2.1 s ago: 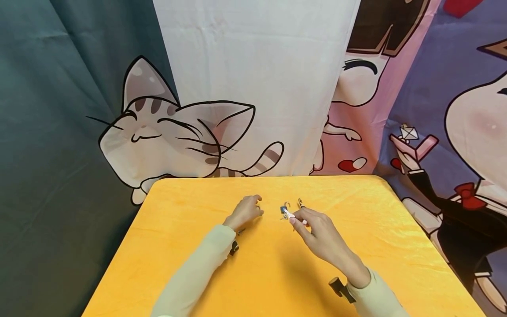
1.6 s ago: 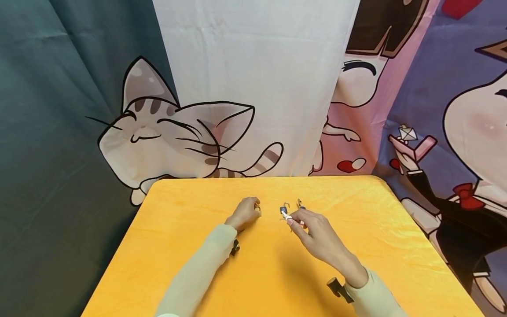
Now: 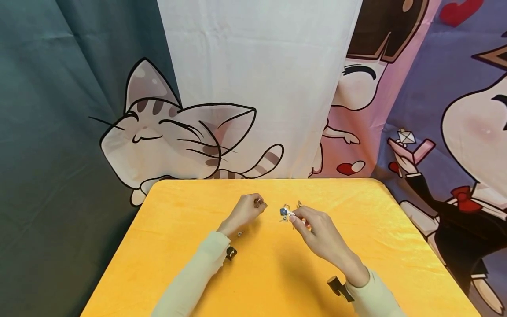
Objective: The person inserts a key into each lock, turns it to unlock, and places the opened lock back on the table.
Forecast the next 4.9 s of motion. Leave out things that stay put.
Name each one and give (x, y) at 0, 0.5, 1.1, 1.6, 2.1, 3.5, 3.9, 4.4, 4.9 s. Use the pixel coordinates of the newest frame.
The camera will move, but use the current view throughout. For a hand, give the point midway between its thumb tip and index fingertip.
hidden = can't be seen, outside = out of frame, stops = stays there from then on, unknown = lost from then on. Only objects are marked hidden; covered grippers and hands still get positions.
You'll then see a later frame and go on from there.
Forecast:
silver padlock: (261, 203) (260, 197) (263, 196) (263, 200) (263, 207) (266, 215) stops
small silver key on a ring: (290, 212) (289, 209) (285, 209) (279, 210) (275, 214) (274, 219) stops
left hand: (265, 207) (264, 200) (266, 199) (264, 202) (264, 209) (269, 218) (270, 218) stops
right hand: (289, 222) (289, 219) (286, 218) (280, 218) (276, 221) (274, 226) stops

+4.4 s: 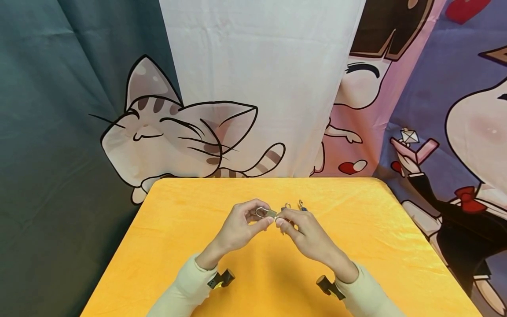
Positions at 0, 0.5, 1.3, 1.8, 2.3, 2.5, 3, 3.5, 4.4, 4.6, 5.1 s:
right hand: (277, 226) (277, 229) (273, 225) (276, 222) (271, 220) (268, 223) (271, 224) (276, 218) (284, 218) (284, 212) (283, 205)

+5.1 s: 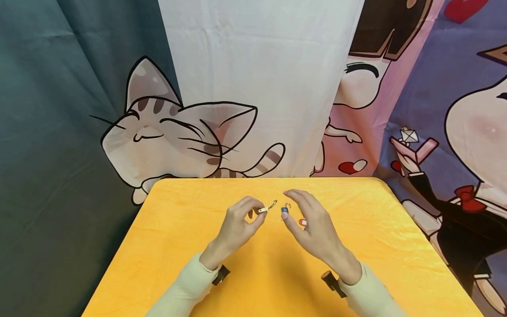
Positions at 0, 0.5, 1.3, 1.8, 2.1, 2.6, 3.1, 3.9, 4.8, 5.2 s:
left hand: (265, 213) (263, 209) (266, 210) (265, 212) (263, 212) (263, 204) (263, 198) (248, 195) (235, 201) (234, 202)
right hand: (283, 205) (279, 221) (280, 225) (283, 226) (283, 226) (284, 223) (283, 218) (279, 210) (247, 218) (241, 228)

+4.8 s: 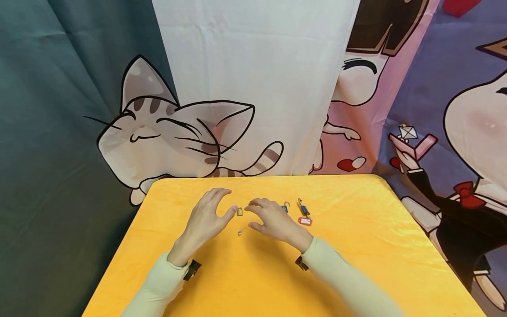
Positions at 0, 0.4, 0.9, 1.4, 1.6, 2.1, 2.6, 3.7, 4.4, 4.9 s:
tiny metal key: (240, 232) (240, 232) hidden hidden hidden hidden hidden (250, 216) (269, 199) (273, 200)
left hand: (233, 201) (232, 202) (233, 204) (232, 205) (232, 205) (231, 206) (230, 208) (231, 208) (238, 207) (250, 205)
right hand: (245, 218) (240, 227) (236, 233) (235, 233) (236, 234) (237, 233) (241, 235) (249, 218) (269, 203) (276, 204)

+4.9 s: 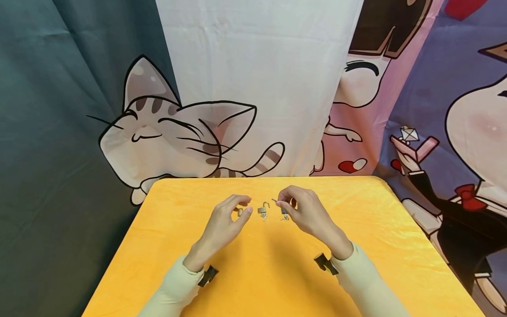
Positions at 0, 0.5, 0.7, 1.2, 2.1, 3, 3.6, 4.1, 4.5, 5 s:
tiny metal key: (276, 201) (274, 208) (273, 210) (273, 214) (271, 215) (279, 213) (280, 213) (282, 214) stops
left hand: (251, 206) (264, 211) (269, 213) (270, 216) (267, 216) (244, 199) (239, 209) (237, 214) stops
right hand: (277, 205) (278, 214) (277, 216) (274, 219) (272, 221) (280, 217) (283, 219) stops

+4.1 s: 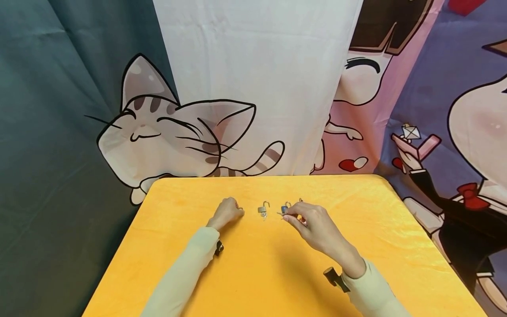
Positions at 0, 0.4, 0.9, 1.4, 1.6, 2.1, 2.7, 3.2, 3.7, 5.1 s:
small brass padlock: (240, 210) (242, 209) (242, 207) (245, 195) (247, 192) (251, 188) (259, 192) (261, 196) (262, 197) (264, 201)
tiny metal key: (281, 214) (281, 214) (284, 213) (286, 208) (285, 207) (282, 204) (275, 204) (270, 203) stops
left hand: (237, 214) (238, 214) (240, 214) (247, 199) (249, 196) (254, 191) (259, 195) (261, 199) (262, 201) (264, 204)
right hand: (284, 220) (284, 220) (286, 218) (288, 213) (286, 212) (284, 211) (277, 209) (273, 209) stops

